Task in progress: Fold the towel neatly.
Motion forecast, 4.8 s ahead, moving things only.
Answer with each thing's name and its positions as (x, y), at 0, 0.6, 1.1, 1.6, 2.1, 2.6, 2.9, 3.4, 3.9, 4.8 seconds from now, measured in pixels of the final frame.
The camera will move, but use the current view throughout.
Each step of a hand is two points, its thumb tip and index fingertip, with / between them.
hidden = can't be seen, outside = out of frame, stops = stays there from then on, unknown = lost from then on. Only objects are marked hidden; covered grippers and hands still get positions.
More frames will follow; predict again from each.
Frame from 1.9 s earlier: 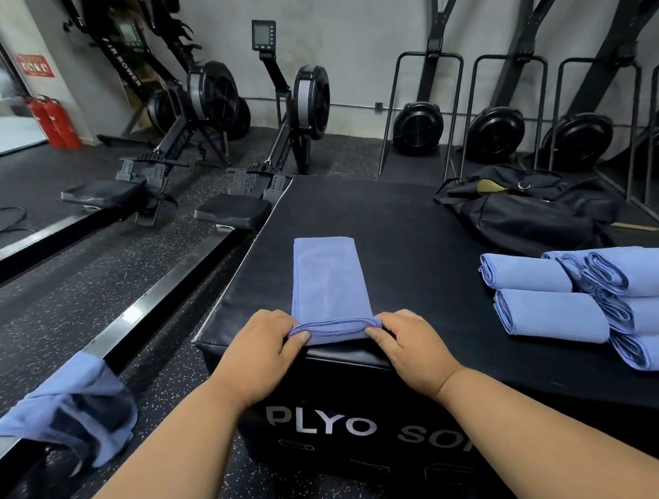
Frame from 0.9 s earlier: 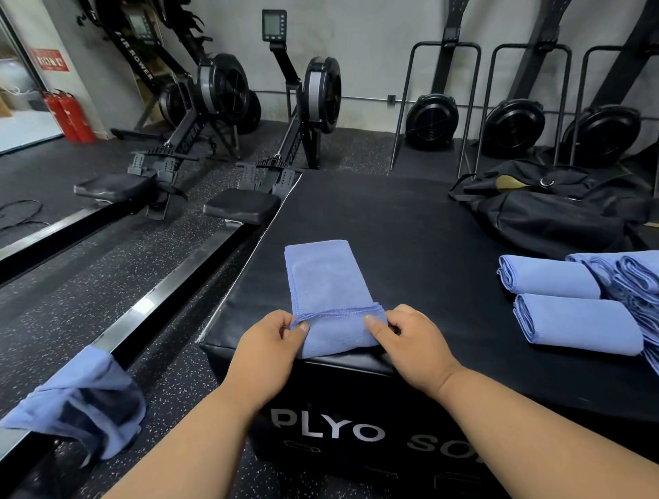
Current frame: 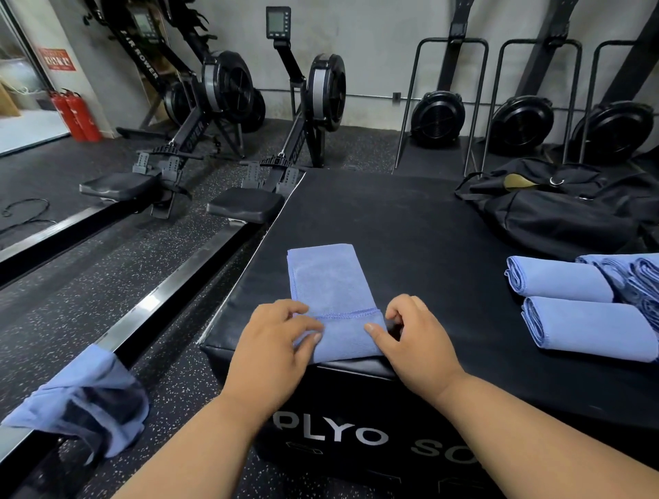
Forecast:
blue towel: (333, 303) (332, 302) (334, 315) (332, 314) (332, 313) (333, 310) (340, 332) (337, 333) (348, 337) (355, 340)
left hand: (316, 335)/(319, 325) (312, 357)/(318, 316) (302, 325)/(301, 328) (301, 321)/(297, 302) (306, 360)/(308, 303) (303, 334)/(307, 334) (301, 326)/(296, 313) (299, 321)/(303, 323) (309, 319)/(309, 278) (324, 327)/(310, 348)
right hand: (371, 325)/(389, 326) (364, 356)/(355, 315) (377, 328)/(367, 317) (369, 318)/(365, 300) (360, 352)/(352, 318) (376, 337)/(360, 315) (375, 318)/(371, 303) (369, 316)/(372, 324) (377, 319)/(371, 297) (381, 332)/(395, 336)

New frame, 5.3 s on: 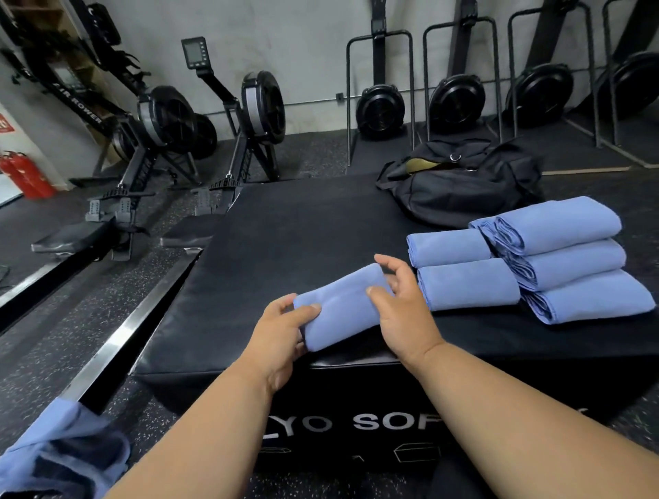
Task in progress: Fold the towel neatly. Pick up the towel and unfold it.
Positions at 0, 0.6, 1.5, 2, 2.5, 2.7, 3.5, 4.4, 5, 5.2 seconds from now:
blue towel: (344, 307) (455, 224) (451, 251) stops
blue towel with Yoga Fitness logo: (64, 453) (64, 453) (64, 453) (64, 453) (64, 453) (64, 453) (42, 451) outside outside outside
left hand: (319, 310)/(317, 303) (423, 218)/(426, 216) (355, 252)/(352, 258) (139, 370)/(135, 375) outside (47, 478)/(22, 475) (60, 469)/(53, 471) outside outside outside
right hand: (373, 289)/(374, 258) (392, 329)/(399, 334) (384, 328)/(394, 332) (229, 379)/(232, 376) (99, 392)/(92, 363) (99, 401)/(115, 368) (109, 401)/(135, 374) (100, 398)/(100, 365) outside/(108, 456) (150, 452)/(147, 408)

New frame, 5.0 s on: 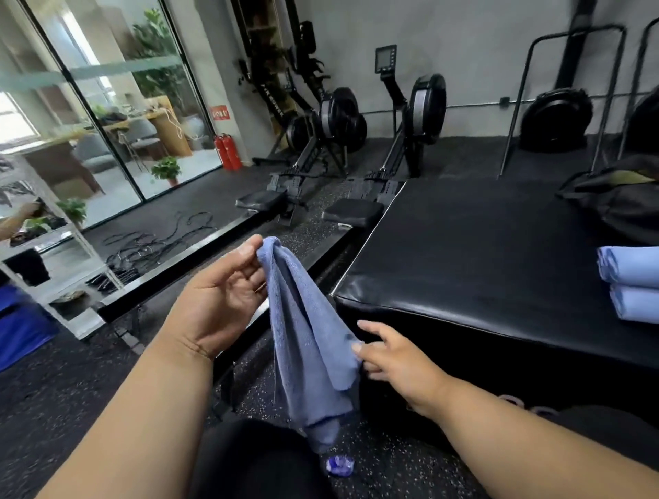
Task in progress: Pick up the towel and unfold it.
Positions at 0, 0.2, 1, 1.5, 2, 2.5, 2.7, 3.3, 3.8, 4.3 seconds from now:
blue towel with Yoga Fitness logo: (312, 345) (351, 347) (399, 360) (394, 332) (392, 348) (420, 310) (436, 305) (486, 222) (458, 256) (447, 294)
left hand: (256, 251)/(267, 240) (296, 260)/(296, 244) (302, 280)/(308, 265) (292, 278)/(309, 259) (299, 267)/(300, 254) (309, 254)/(307, 248) (326, 247)/(319, 237) (389, 140)/(384, 130) (388, 284)/(386, 290) (383, 294)/(378, 284)
right hand: (354, 346)/(354, 327) (396, 328)/(392, 303) (486, 259)/(491, 221) (507, 250)/(518, 231) (476, 268)/(473, 234) (528, 225)/(544, 208) (559, 211)/(577, 197) (632, 108)/(638, 89) (550, 296)/(540, 280) (517, 310)/(515, 300)

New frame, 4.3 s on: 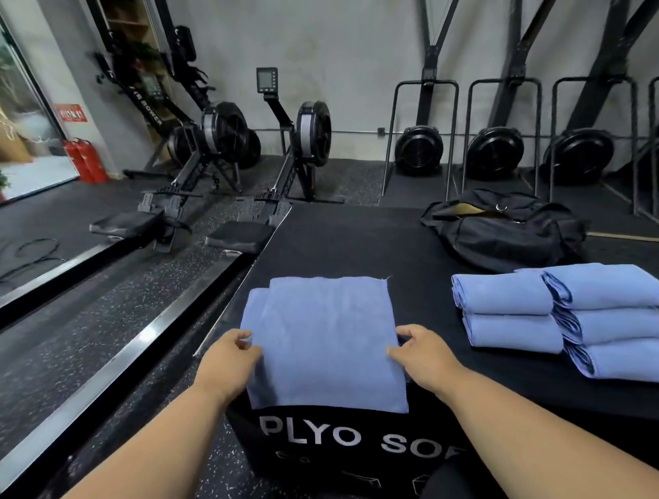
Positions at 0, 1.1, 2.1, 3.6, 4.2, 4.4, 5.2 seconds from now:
blue towel with Yoga Fitness logo: (324, 343) (324, 343) (325, 344) (348, 329) (347, 238) (352, 283) (351, 324)
left hand: (256, 348)/(252, 336) (282, 297)/(275, 278) (273, 310)/(259, 320) (296, 277)/(285, 288) (285, 207)/(277, 213) (285, 278)/(271, 282) (293, 274)/(287, 274)
right hand: (391, 351)/(389, 339) (381, 302)/(385, 299) (366, 301)/(379, 303) (401, 282)/(406, 290) (419, 188)/(421, 197) (424, 261)/(431, 272) (410, 273)/(410, 269)

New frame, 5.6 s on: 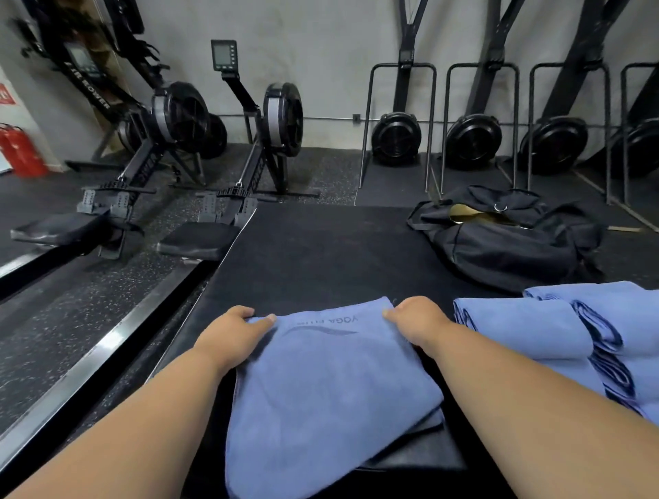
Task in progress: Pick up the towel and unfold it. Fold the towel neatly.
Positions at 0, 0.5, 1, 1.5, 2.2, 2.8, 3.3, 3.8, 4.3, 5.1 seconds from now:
blue towel with Yoga Fitness logo: (327, 391) (332, 399) outside outside hidden hidden hidden hidden outside outside
left hand: (275, 316)/(252, 307) (350, 298)/(348, 255) (415, 476)/(400, 471) outside unknown
right hand: (388, 311)/(404, 322) (377, 303)/(388, 307) (413, 439)/(434, 450) outside unknown

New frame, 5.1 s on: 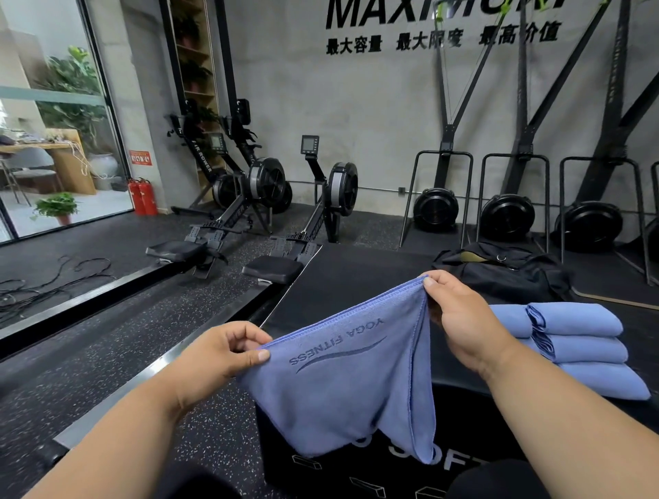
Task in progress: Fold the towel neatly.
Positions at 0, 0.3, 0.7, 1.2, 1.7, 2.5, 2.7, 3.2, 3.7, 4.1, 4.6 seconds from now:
blue towel with Yoga Fitness logo: (348, 370) (331, 378) (324, 380) (320, 381) (326, 386) (337, 382) (338, 403) (351, 408) (342, 416) (341, 407) (312, 404)
left hand: (274, 357)/(272, 344) (266, 347)/(259, 323) (251, 326)/(245, 308) (232, 349)/(237, 330) (243, 343)/(241, 314) (290, 313)/(284, 304) (322, 318)/(310, 310) (334, 327)/(322, 316) (342, 329)/(328, 320) (337, 337)/(326, 317) (312, 329)/(301, 310)
right hand: (423, 279)/(411, 286) (422, 296)/(408, 300) (408, 300)/(398, 292) (410, 319)/(399, 310) (414, 312)/(405, 308) (394, 309)/(386, 292) (360, 320)/(356, 306) (352, 328)/(350, 314) (357, 332)/(351, 312) (376, 341)/(357, 307) (370, 368)/(364, 369)

